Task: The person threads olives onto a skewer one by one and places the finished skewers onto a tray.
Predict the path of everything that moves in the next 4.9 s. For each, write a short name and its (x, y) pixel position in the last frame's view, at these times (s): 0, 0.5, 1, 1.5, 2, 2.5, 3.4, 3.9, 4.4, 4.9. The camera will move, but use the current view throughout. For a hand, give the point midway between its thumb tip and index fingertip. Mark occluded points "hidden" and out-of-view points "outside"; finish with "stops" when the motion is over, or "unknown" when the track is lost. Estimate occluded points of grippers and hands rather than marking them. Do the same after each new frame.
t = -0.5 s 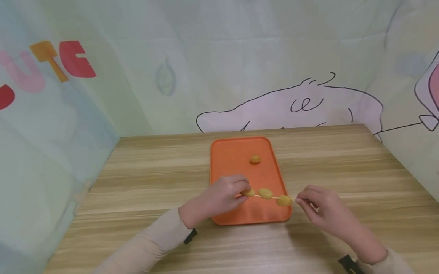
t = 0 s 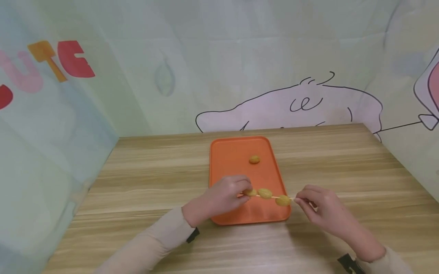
wooden skewer with olives: (270, 196) (284, 185) (300, 185) (302, 187) (299, 185) (294, 184) (290, 190) (288, 194) (285, 196) (281, 197)
yellow-green olive: (250, 193) (268, 181) (285, 179) (286, 181) (284, 179) (278, 178) (274, 185) (272, 191) (269, 193) (265, 194)
yellow-green olive: (254, 160) (254, 160) (254, 160) (256, 158) (254, 158) (245, 166) (239, 184) (240, 191) (241, 193) (243, 194)
left hand: (243, 195) (248, 165) (249, 153) (250, 158) (248, 159) (238, 168) (233, 187) (234, 193) (236, 196) (238, 197)
right hand: (285, 201) (305, 193) (323, 194) (324, 196) (322, 193) (317, 192) (314, 197) (312, 200) (308, 202) (305, 203)

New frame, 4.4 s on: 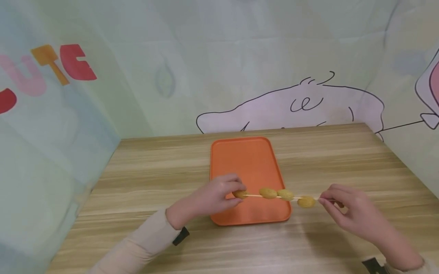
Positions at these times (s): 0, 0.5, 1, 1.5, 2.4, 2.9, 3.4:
wooden skewer with olives: (285, 196) (280, 197) (277, 197) (272, 192) (256, 173) stops
yellow-green olive: (268, 193) (264, 194) (260, 194) (256, 188) (245, 167) stops
yellow-green olive: (240, 194) (242, 195) (243, 195) (240, 187) (233, 163) stops
left hand: (236, 196) (238, 197) (240, 198) (235, 190) (205, 169) (199, 185) (205, 194)
right hand: (308, 202) (304, 203) (300, 204) (294, 198) (273, 183) (271, 183) (268, 184)

